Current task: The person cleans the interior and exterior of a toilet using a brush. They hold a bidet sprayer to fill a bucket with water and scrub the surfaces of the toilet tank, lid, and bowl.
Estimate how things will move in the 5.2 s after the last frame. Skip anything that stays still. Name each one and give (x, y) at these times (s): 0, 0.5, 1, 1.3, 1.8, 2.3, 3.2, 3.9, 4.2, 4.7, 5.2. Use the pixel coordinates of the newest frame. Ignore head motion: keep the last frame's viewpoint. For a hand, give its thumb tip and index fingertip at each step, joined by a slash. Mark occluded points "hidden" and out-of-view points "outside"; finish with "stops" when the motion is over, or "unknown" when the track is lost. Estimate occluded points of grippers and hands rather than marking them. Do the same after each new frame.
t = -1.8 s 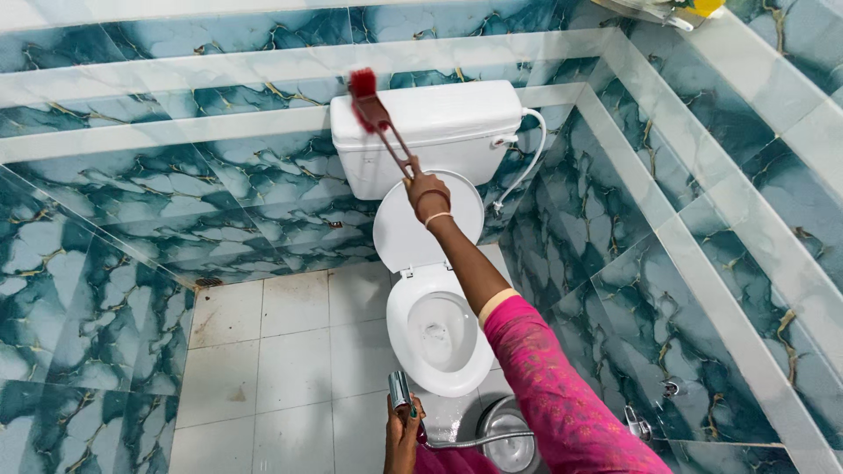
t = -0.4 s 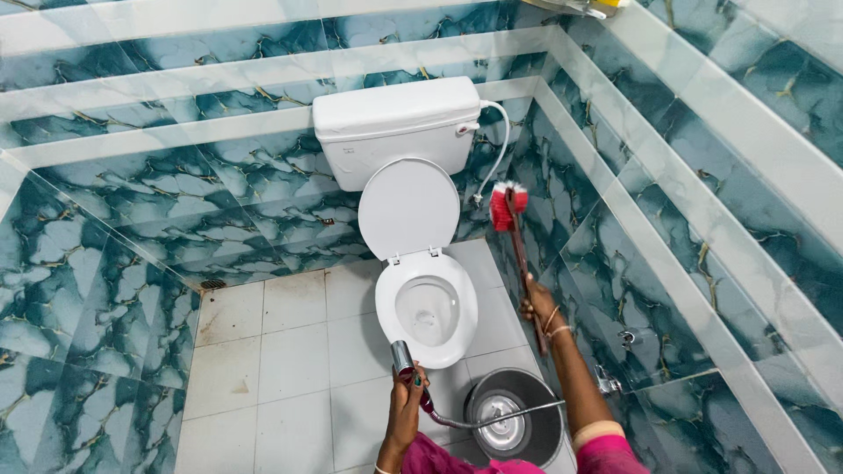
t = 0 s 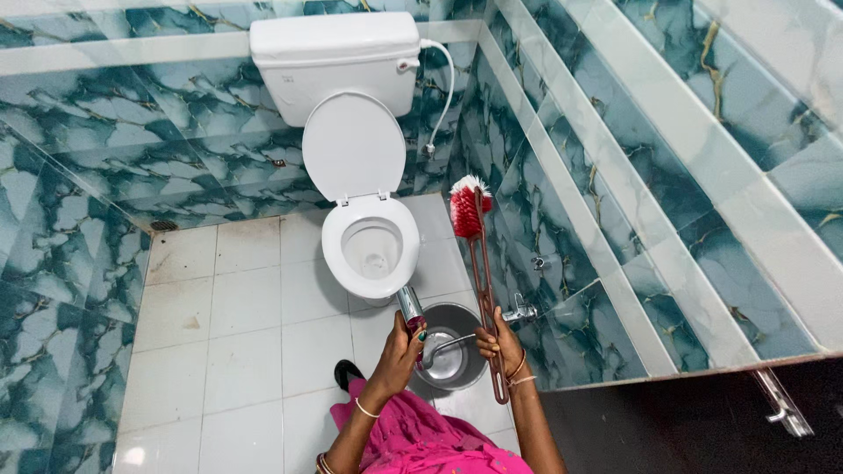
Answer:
red toilet brush: (479, 266) (501, 333) (512, 340) (509, 344) (508, 352) (499, 351) (480, 349) (482, 351) (496, 351) (502, 353) (491, 350)
chrome bidet sprayer with hose: (412, 313) (452, 356) (466, 318) (467, 327) (456, 333) (439, 334) (400, 334) (374, 325) (403, 317) (439, 317) (382, 309)
left hand: (421, 332)/(418, 324) (464, 381)/(450, 366) (478, 341)/(464, 326) (476, 352)/(462, 333) (465, 358)/(453, 339) (454, 357)/(436, 342) (419, 356)/(402, 337) (395, 341)/(379, 332) (421, 337)/(403, 321) (452, 343)/(438, 323) (400, 324)/(386, 315)
right hand: (502, 311)/(485, 320) (523, 381)/(507, 387) (529, 388)/(512, 396) (525, 395)/(507, 396) (522, 404)/(502, 399) (516, 403)/(501, 410) (500, 400)/(487, 412) (502, 402)/(494, 420) (516, 406)/(496, 406) (521, 406)/(501, 408) (511, 404)/(497, 415)

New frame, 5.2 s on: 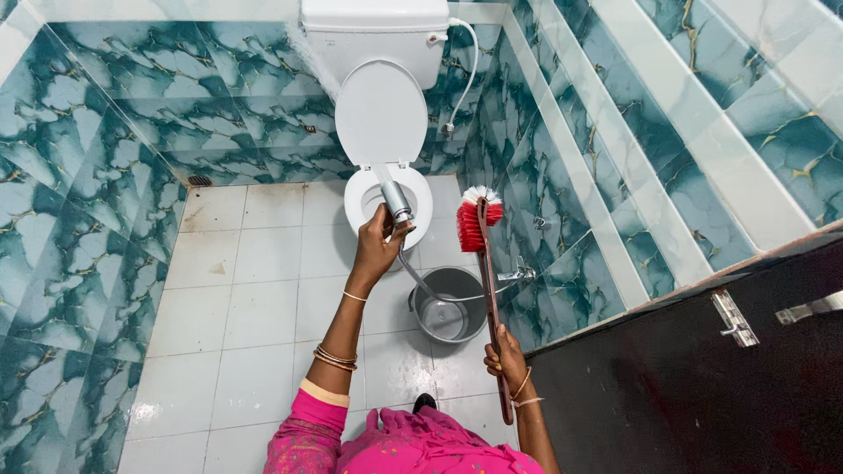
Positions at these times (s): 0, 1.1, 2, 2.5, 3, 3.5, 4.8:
red toilet brush: (489, 278) (505, 281) (521, 286) (509, 281) (503, 278) (508, 272) (531, 278)
chrome bidet sprayer with hose: (396, 208) (433, 185) (502, 179) (432, 157) (426, 154) (428, 147) (499, 169)
left hand: (411, 222)/(399, 215) (446, 205)/(435, 194) (512, 204)/(502, 185) (443, 179)/(435, 167) (436, 176)/(428, 162) (438, 170)/(429, 157) (507, 185)/(493, 172)
right hand: (502, 324)/(489, 337) (517, 329)/(498, 334) (530, 333)/(512, 331) (520, 328)/(502, 330) (515, 325)/(500, 335) (519, 319)/(506, 331) (538, 325)/(524, 338)

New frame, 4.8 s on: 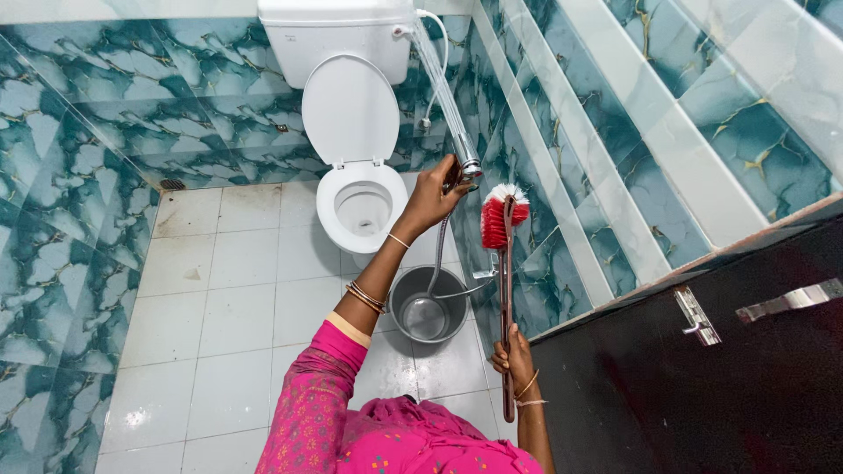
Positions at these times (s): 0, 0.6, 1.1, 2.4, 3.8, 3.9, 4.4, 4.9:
red toilet brush: (507, 276) (515, 279) (512, 277) (483, 266) (485, 269) (486, 269) (495, 270) (496, 272)
chrome bidet sprayer with hose: (466, 169) (482, 172) (465, 172) (393, 166) (423, 162) (433, 161) (464, 168) (461, 188)
left hand: (474, 184)/(461, 172) (485, 193)/(475, 177) (471, 195)/(459, 186) (404, 188)/(395, 169) (431, 182)/(420, 168) (441, 185)/(432, 171) (468, 192)/(456, 178) (464, 212)/(458, 199)
right hand: (514, 324)/(502, 337) (522, 326)/(507, 336) (519, 325)/(506, 337) (496, 312)/(487, 326) (498, 312)/(486, 325) (499, 313)/(489, 329) (506, 316)/(494, 327) (506, 315)/(494, 328)

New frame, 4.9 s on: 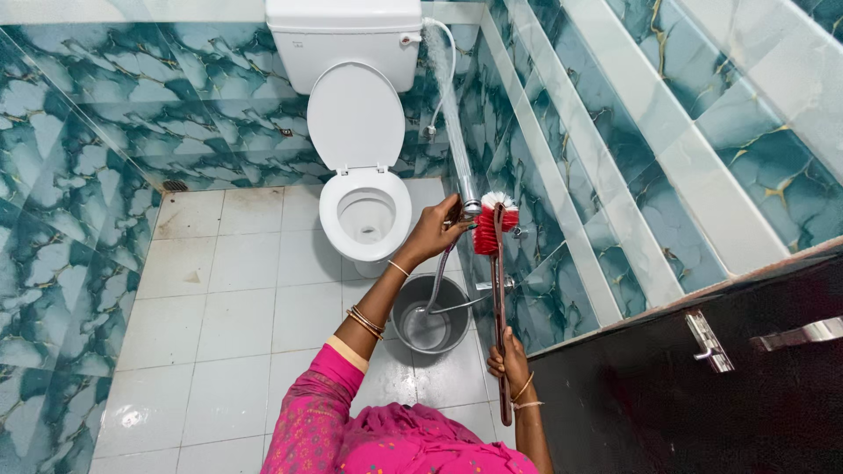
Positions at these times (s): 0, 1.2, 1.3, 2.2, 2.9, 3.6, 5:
red toilet brush: (499, 283) (417, 235) (413, 232) (394, 236) (387, 206) (361, 202) (391, 205)
chrome bidet sprayer with hose: (468, 200) (358, 188) (364, 181) (348, 241) (306, 248) (308, 251) (295, 257)
left hand: (470, 223)/(464, 211) (363, 202)/(360, 192) (366, 195)/(363, 188) (355, 249)/(351, 247) (317, 258)/(315, 245) (314, 255)/(316, 250) (302, 259)/(308, 261)
right hand: (509, 328)/(497, 340) (426, 271)/(419, 287) (421, 268)/(412, 283) (398, 257)/(392, 270) (380, 229)/(391, 220) (362, 234)/(372, 221) (375, 230)/(390, 222)

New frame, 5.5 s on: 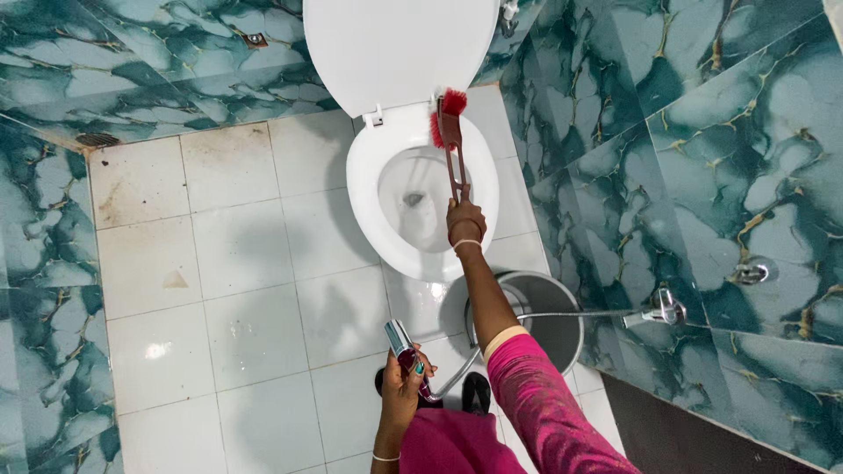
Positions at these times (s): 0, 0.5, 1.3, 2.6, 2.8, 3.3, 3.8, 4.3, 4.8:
red toilet brush: (453, 155) (486, 181) (519, 205) (534, 229) (527, 254) (414, 213) (468, 280) (388, 202) (397, 199)
chrome bidet sprayer with hose: (402, 348) (430, 360) (457, 365) (490, 401) (492, 400) (463, 402) (422, 370) (396, 371) (392, 355)
left hand: (423, 359)/(419, 345) (449, 370)/(446, 356) (479, 376)/(472, 362) (511, 413)/(503, 396) (516, 413)/(508, 396) (487, 418)/(479, 396) (443, 383)/(439, 367) (418, 384)/(414, 367) (413, 365)/(412, 352)
right hand: (448, 200)/(462, 182) (492, 235)/(506, 212) (532, 259)/(545, 234) (557, 284)/(564, 258) (545, 316)/(555, 287) (451, 262)/(450, 234) (502, 334)/(503, 302) (430, 248)/(428, 221) (442, 239)/(436, 212)

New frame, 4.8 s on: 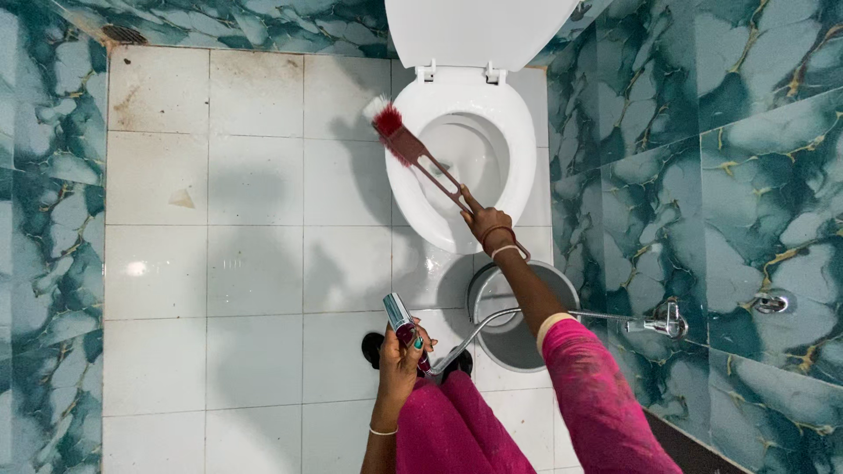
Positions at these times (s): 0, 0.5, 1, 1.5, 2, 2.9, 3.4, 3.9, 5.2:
red toilet brush: (427, 165) (449, 166) (423, 139) (469, 136) (429, 161) (470, 272) (441, 235) (441, 221) (525, 180)
chrome bidet sprayer with hose: (400, 321) (401, 313) (400, 312) (392, 311) (395, 316) (433, 350) (447, 362) (439, 369) (453, 350)
left hand: (422, 336)/(420, 322) (420, 331)/(418, 316) (420, 331)/(418, 316) (412, 325)/(410, 313) (417, 332)/(414, 318) (453, 363)/(449, 347) (469, 378)/(463, 360) (462, 382)/(454, 364) (474, 366)/(469, 350)
right hand: (463, 216)/(463, 188) (467, 227)/(477, 201) (451, 203)/(459, 173) (474, 196)/(489, 172) (469, 213)/(469, 183) (510, 321)/(509, 293) (492, 266)/(473, 240) (497, 256)/(473, 221) (530, 238)/(545, 213)

